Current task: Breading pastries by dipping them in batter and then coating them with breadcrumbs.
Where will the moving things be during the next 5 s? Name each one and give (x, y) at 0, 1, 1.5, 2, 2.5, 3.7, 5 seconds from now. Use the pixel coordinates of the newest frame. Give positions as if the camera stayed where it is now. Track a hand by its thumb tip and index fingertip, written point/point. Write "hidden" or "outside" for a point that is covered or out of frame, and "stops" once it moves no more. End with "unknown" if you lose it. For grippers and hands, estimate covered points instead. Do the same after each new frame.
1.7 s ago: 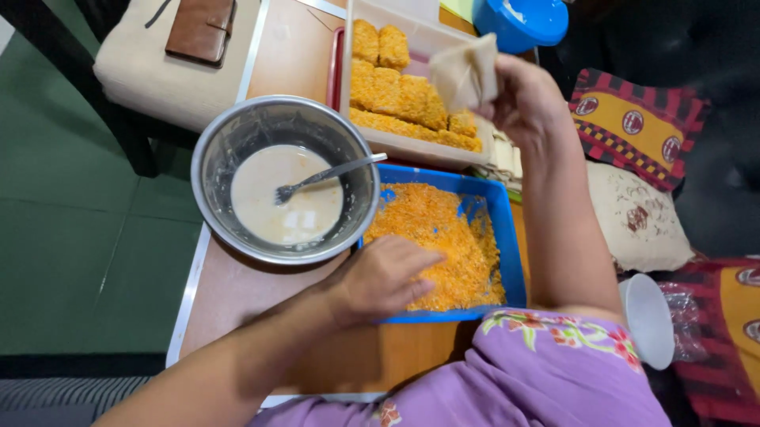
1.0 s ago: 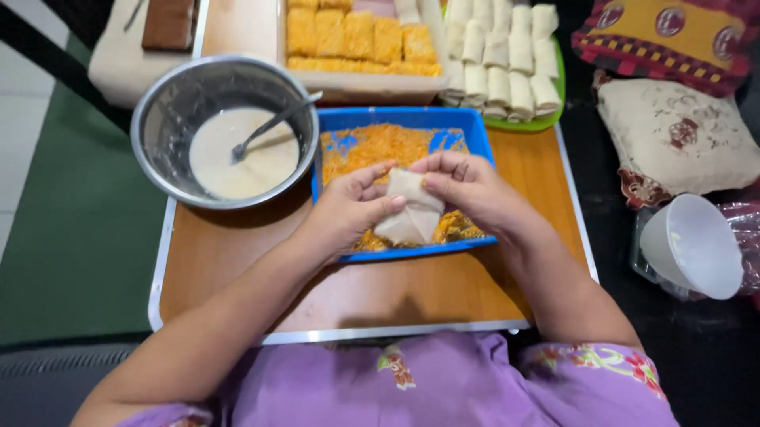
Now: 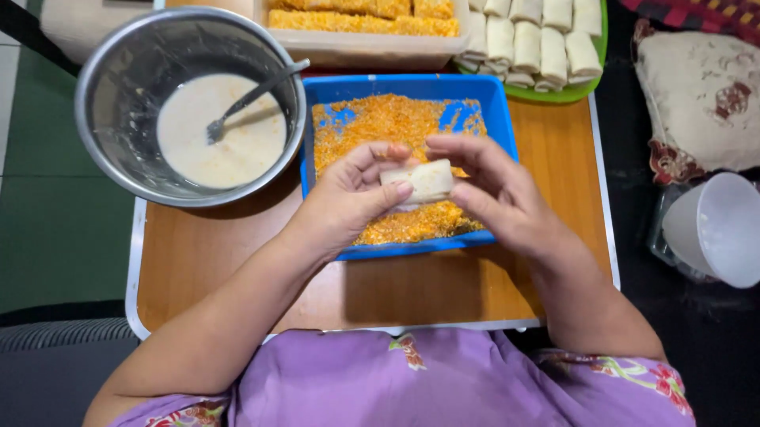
left hand: (403, 186)/(406, 155) (406, 207)/(410, 174) (396, 196)/(391, 157) (397, 186)/(410, 167) (405, 202)/(408, 174) (400, 192)/(409, 187) (386, 178)/(396, 183)
right hand: (452, 193)/(436, 154) (435, 207)/(430, 178) (437, 192)/(435, 156) (431, 201)/(432, 192) (434, 194)/(431, 175) (444, 200)/(430, 181) (441, 193)/(432, 184)

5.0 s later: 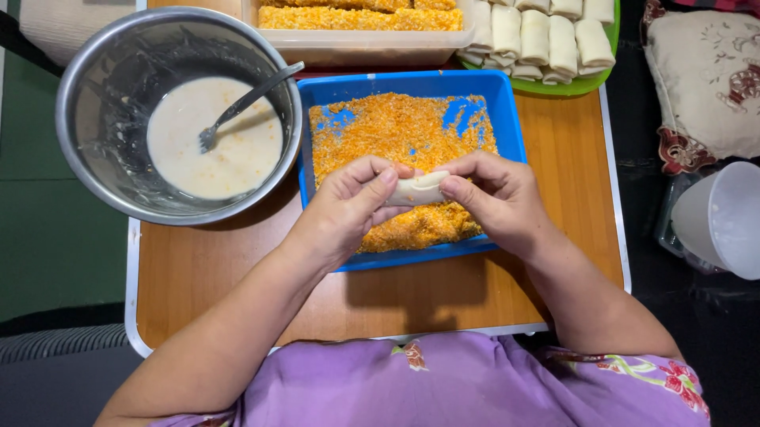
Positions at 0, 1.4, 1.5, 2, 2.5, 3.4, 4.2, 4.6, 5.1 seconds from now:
folded pastry roll: (416, 189) (439, 179) (460, 158) (199, 140) (198, 149) (190, 134) (193, 131) (152, 137) (167, 131)
metal fork: (247, 100) (247, 100) (247, 100) (247, 100) (253, 84) (233, 102) (272, 97) (205, 95) (244, 78)
left hand: (389, 175)/(400, 179) (423, 217)/(384, 120) (416, 207)/(383, 126) (411, 193)/(412, 170) (396, 194)/(412, 168) (402, 196)/(408, 174) (410, 198)/(414, 163) (409, 194)/(410, 172) (405, 197)/(412, 165)
right hand: (448, 187)/(438, 177) (461, 190)/(456, 167) (482, 174)/(484, 149) (213, 132)/(185, 95) (190, 115)/(139, 101) (232, 104)/(216, 92) (270, 87)/(258, 89) (207, 110)/(192, 90) (252, 58)/(238, 62)

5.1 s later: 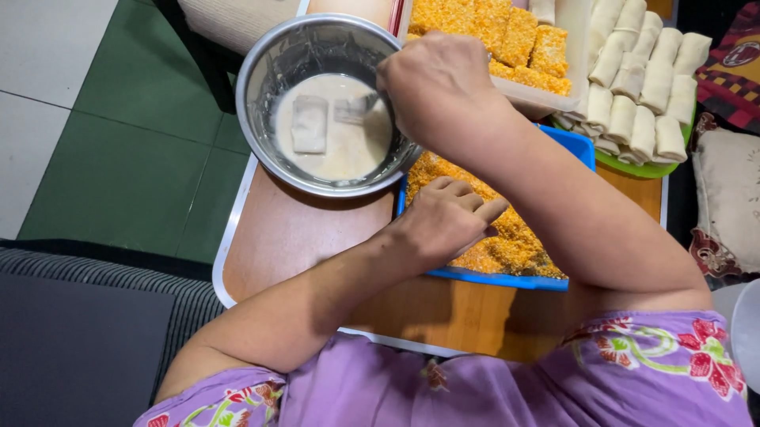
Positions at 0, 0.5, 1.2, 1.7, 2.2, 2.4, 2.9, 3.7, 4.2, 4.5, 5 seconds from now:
folded pastry roll: (310, 125) (286, 117) (290, 112) (299, 106) (345, 100) (431, 90) (504, 217) (482, 222) stops
metal fork: (370, 100) (341, 125) (366, 116) (376, 116) (371, 112) (431, 148) (578, 234) (358, 134) (380, 121) stops
left hand: (486, 233)/(502, 206) (493, 228)/(492, 209) (480, 230)/(494, 214) (488, 232)/(488, 217) (489, 233)/(501, 206) (474, 225)/(499, 198) (488, 195)/(504, 166) (448, 197)/(482, 179) (456, 204)/(460, 190) (457, 245)/(455, 201) (446, 242)/(442, 225)
right hand: (403, 87)/(389, 87) (361, 123)/(348, 113) (339, 113)/(285, 84) (354, 117)/(295, 97) (401, 124)/(352, 91) (495, 121)/(454, 79) (568, 227)/(518, 198) (369, 126)/(354, 127) (536, 167)/(543, 158) (506, 251)/(509, 193) (505, 239)/(513, 224)

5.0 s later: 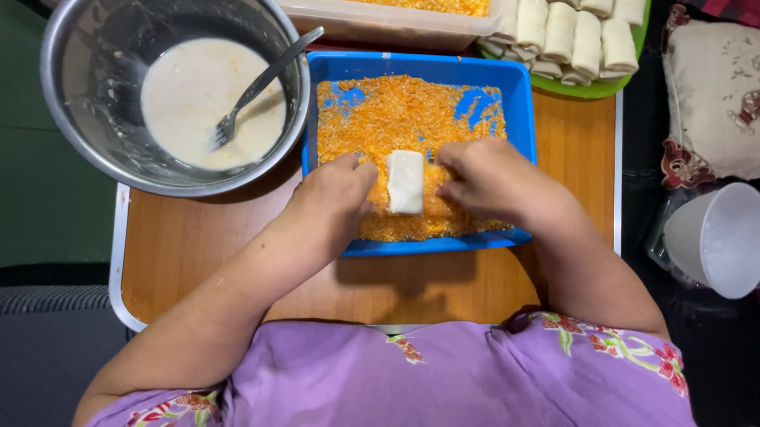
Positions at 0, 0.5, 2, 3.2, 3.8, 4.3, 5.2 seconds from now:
folded pastry roll: (405, 181) (405, 181) (405, 181) (404, 142) (427, 168) stops
left hand: (370, 208)/(361, 191) (375, 173)/(398, 154) (388, 237)/(377, 193) (360, 168)/(389, 115) (384, 192)/(378, 125) (366, 164)/(358, 105) (397, 186)/(408, 125)
right hand: (438, 192)/(446, 173) (427, 161)/(416, 144) (455, 204)/(447, 165) (396, 181)/(396, 114) (426, 171)/(415, 99) (462, 116)/(454, 99) (441, 201)/(425, 142)

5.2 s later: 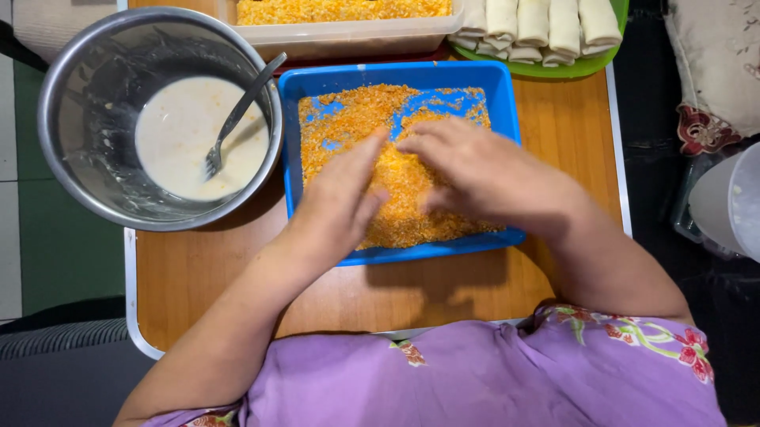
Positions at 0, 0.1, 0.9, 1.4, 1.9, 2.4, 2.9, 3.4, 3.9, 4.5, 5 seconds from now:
folded pastry roll: (401, 170) (402, 178) (390, 154) (390, 154) (390, 154) (390, 154) (374, 169) (394, 161) (394, 161) (394, 161) (387, 166)
left hand: (380, 193)/(380, 133) (389, 211)/(389, 143) (364, 173)/(349, 120) (368, 240)/(363, 212) (363, 183)/(381, 156) (366, 180)/(381, 153) (334, 179)/(348, 128) (371, 188)/(369, 147) (390, 247)/(369, 214) (370, 191)/(381, 164) (364, 177)/(366, 141)
right hand: (425, 203)/(400, 147) (430, 224)/(393, 147) (424, 132)/(419, 110) (414, 246)/(418, 211) (409, 142)/(400, 123) (402, 160)/(405, 146) (383, 205)/(363, 139) (414, 173)/(401, 140) (419, 251)/(426, 216) (428, 150)/(410, 131) (403, 185)/(380, 133)

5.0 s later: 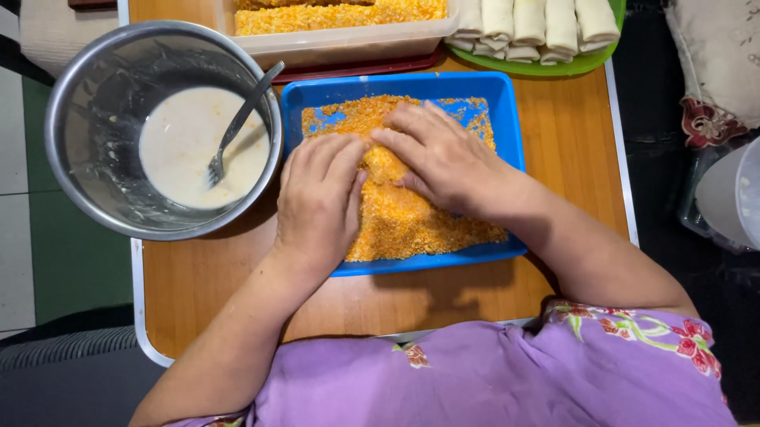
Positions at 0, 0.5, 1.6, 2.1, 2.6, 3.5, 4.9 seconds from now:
folded pastry roll: (384, 164) (396, 139) stops
left hand: (360, 175)/(361, 139) (333, 161)/(349, 123) (357, 181)/(387, 141) (408, 183)/(385, 191) (400, 190)/(388, 186) (402, 200)/(386, 197) (393, 185)/(384, 181)
right hand: (401, 182)/(376, 131) (398, 179)/(367, 157) (430, 158)/(446, 160) (439, 160)/(449, 154) (434, 163)/(438, 159) (425, 187)/(436, 179) (431, 182)/(466, 190)

